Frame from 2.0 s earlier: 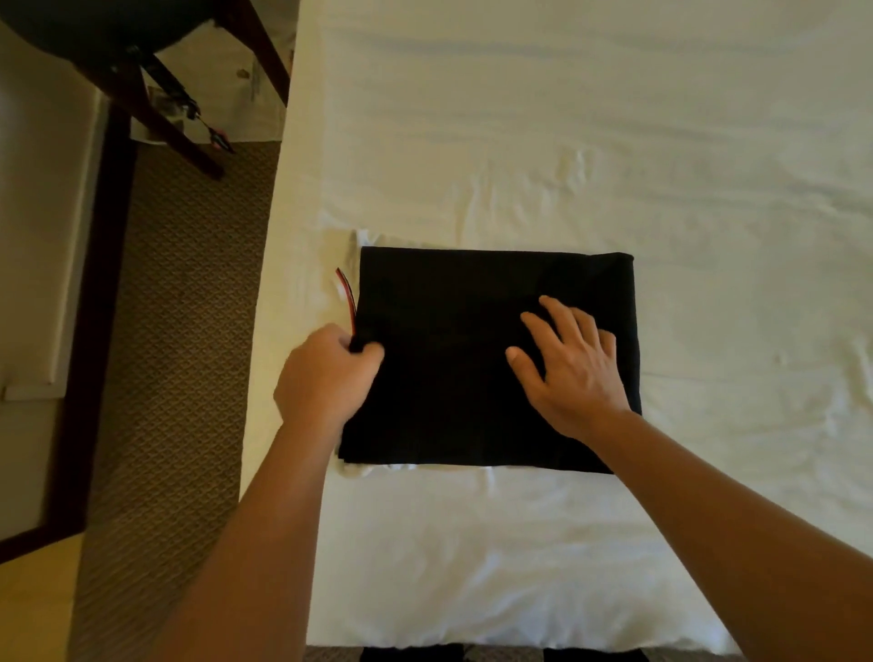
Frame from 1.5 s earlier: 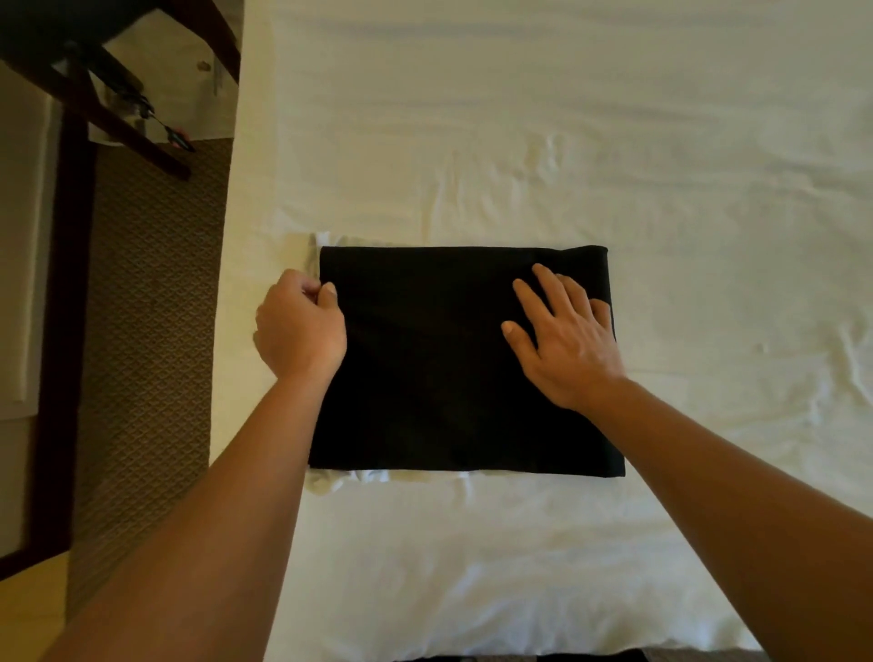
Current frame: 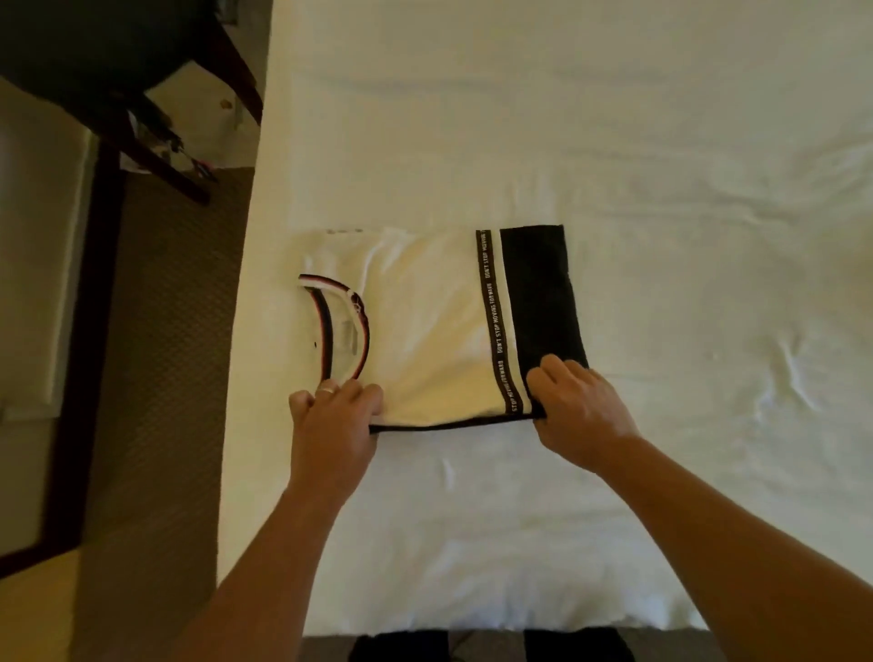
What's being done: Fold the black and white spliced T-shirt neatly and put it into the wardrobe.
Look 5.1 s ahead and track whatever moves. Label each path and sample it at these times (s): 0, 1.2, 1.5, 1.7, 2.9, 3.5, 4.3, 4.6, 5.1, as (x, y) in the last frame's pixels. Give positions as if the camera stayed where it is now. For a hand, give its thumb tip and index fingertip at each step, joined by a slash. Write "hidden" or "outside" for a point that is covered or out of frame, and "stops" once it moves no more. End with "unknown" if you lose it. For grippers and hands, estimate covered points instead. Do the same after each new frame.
black and white T-shirt: (439, 328) (440, 351) (447, 350) (448, 352) outside hidden hidden hidden hidden
left hand: (355, 444)/(373, 428) (396, 324)/(347, 286) (359, 335)/(331, 355) (372, 340)/(363, 349) unknown
right hand: (526, 416)/(532, 394) (501, 312)/(511, 279) (533, 316)/(567, 308) (533, 322)/(543, 320) outside unknown

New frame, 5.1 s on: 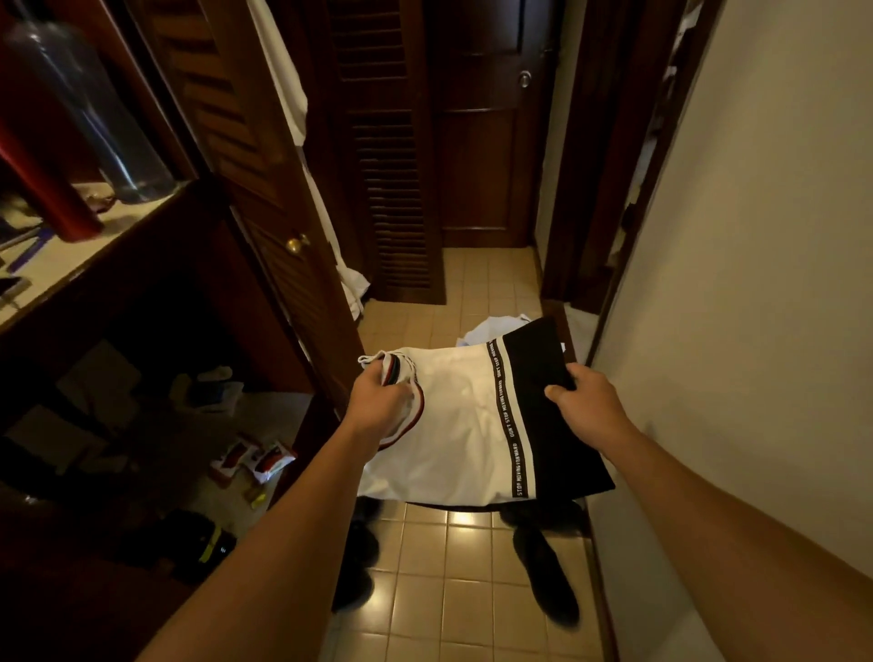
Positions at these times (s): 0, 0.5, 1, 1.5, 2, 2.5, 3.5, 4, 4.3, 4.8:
black and white T-shirt: (475, 423) (493, 332) (482, 280) (442, 219) (388, 194) (314, 206) (259, 299) (218, 300) (220, 318) (217, 319)
left hand: (406, 387)/(396, 359) (438, 307)/(439, 289) (434, 261)/(435, 250) (400, 208)/(395, 201) (354, 186)/(339, 186) (293, 204)/(275, 208) (244, 305)/(226, 300) (200, 308)/(185, 302) (205, 333)/(188, 337) (217, 320)/(202, 326)
right hand: (548, 386)/(548, 372) (553, 306)/(549, 294) (531, 255)/(526, 244) (478, 193)/(473, 187) (415, 171)/(406, 164) (332, 178)/(317, 177) (263, 271)/(252, 268) (229, 273)/(218, 270) (234, 288)/(230, 287) (232, 300)/(219, 295)

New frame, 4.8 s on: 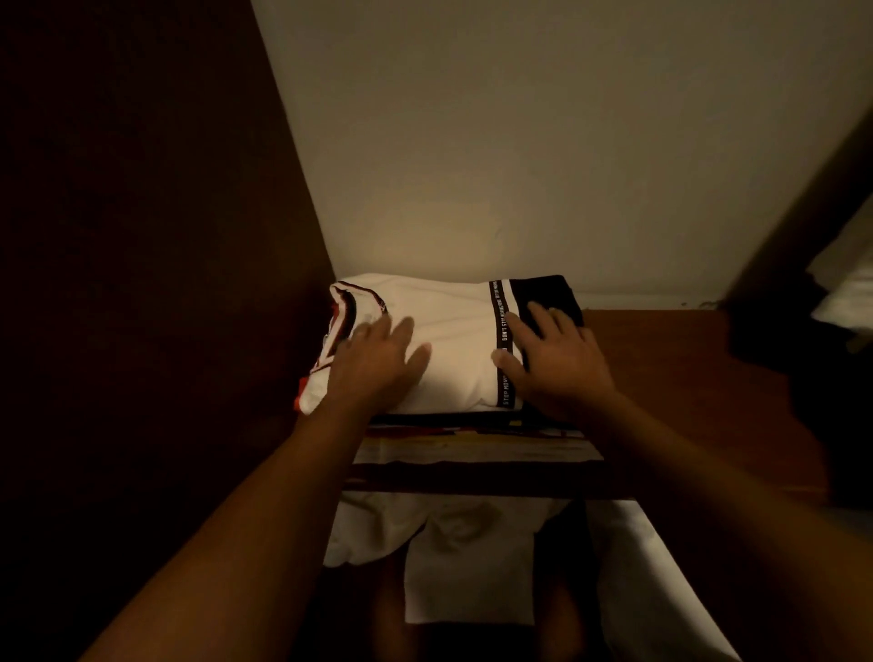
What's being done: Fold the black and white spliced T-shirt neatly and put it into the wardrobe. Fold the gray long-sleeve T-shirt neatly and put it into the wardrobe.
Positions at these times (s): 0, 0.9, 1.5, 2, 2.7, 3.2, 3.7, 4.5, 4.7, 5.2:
left hand: (419, 345)/(403, 321) (461, 422)/(443, 392) unknown
right hand: (500, 347)/(512, 307) (562, 422)/(557, 367) unknown

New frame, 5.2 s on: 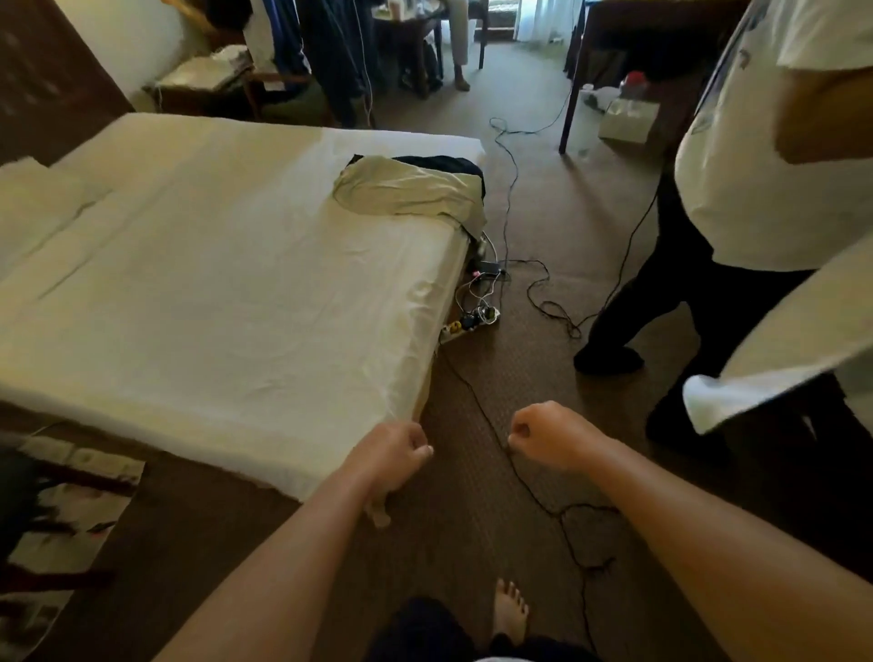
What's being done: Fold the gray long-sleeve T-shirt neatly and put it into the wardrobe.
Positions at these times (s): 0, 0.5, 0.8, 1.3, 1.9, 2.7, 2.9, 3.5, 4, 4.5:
gray long-sleeve T-shirt: (412, 191) (412, 191) (412, 191) (412, 191) (412, 191) (372, 182) (334, 167) (274, 128) (223, 92) (179, 84)
left hand: (432, 448)/(428, 453) (395, 294)/(391, 301) (366, 227)/(364, 234) (342, 163)/(339, 170) (344, 174)/(342, 179) (308, 173)/(303, 181) (288, 180)/(275, 180) (227, 159)/(233, 175) (65, 8)/(69, 16) outside
right hand: (512, 437)/(515, 444) (463, 270)/(468, 277) (426, 209)/(431, 212) (395, 160)/(399, 167) (382, 161)/(385, 154) (333, 174)/(330, 182) (302, 154)/(299, 154) (218, 89)/(214, 76) (155, 56)/(163, 58) (115, 52)/(127, 45)

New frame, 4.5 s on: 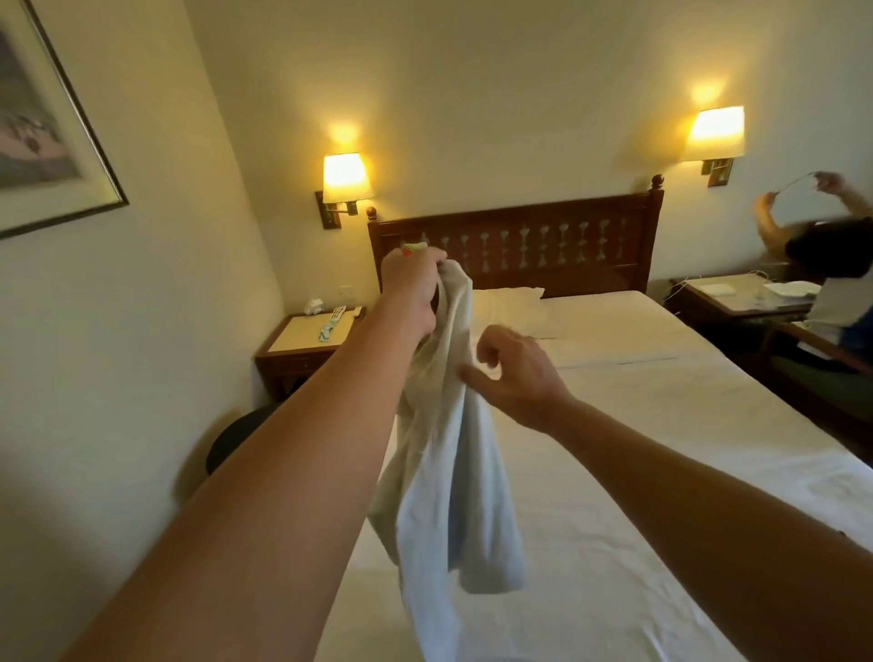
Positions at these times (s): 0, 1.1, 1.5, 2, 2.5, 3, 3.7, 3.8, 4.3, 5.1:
gray long-sleeve T-shirt: (443, 457) (508, 488) (481, 472) (455, 447) (454, 451) (470, 461) (469, 464) (472, 475) (495, 499) (474, 254)
left hand: (445, 255)/(428, 253) (460, 366)/(464, 359) (491, 367)/(472, 379) (466, 330)/(469, 340) (422, 328)/(422, 339) (460, 377)/(466, 365) (413, 397)/(409, 385) (393, 419)/(387, 417) (397, 449)/(394, 450) (390, 211)/(399, 201)
right hand: (458, 367)/(484, 363) (460, 330)/(458, 331) (543, 343)/(565, 345) (496, 368)/(482, 385) (499, 385)/(503, 395) (452, 330)/(446, 336) (613, 421)/(610, 430) (623, 433)/(618, 442) (603, 427)/(602, 432) (598, 258)/(585, 260)

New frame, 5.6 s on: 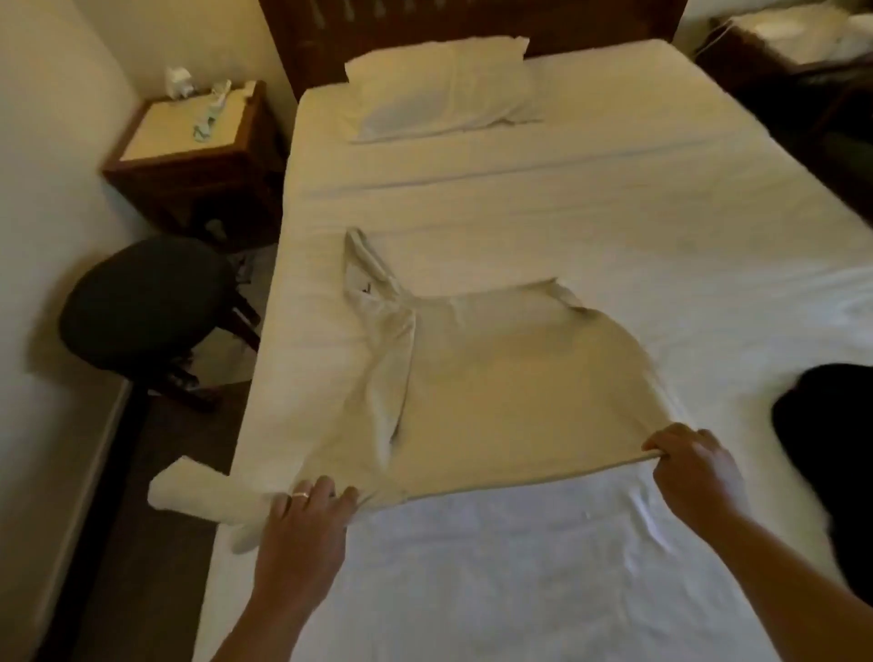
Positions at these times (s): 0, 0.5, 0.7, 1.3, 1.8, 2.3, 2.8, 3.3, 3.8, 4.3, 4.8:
gray long-sleeve T-shirt: (491, 396) (508, 472) (507, 467) (511, 465) (529, 471) (521, 485) (522, 469) (524, 467) (535, 462) (527, 474) (492, 482)
left hand: (329, 527)/(346, 511) (462, 642)/(462, 595) (507, 640)/(506, 598) (551, 627)/(551, 610) (585, 656)/(570, 646) (564, 464)/(550, 458) (536, 346)/(536, 346) (592, 449)/(574, 423) (658, 646)/(664, 639) (438, 606)/(434, 588) (275, 659)/(284, 592)
right hand: (676, 474)/(647, 459) (685, 645)/(679, 598) (720, 627)/(708, 604) (689, 600)/(698, 612) (745, 626)/(747, 631) (663, 426)/(655, 420) (613, 354)/(620, 356) (657, 397)/(656, 403) (733, 606)/(744, 619) (546, 589)/(545, 579) (413, 643)/(420, 622)

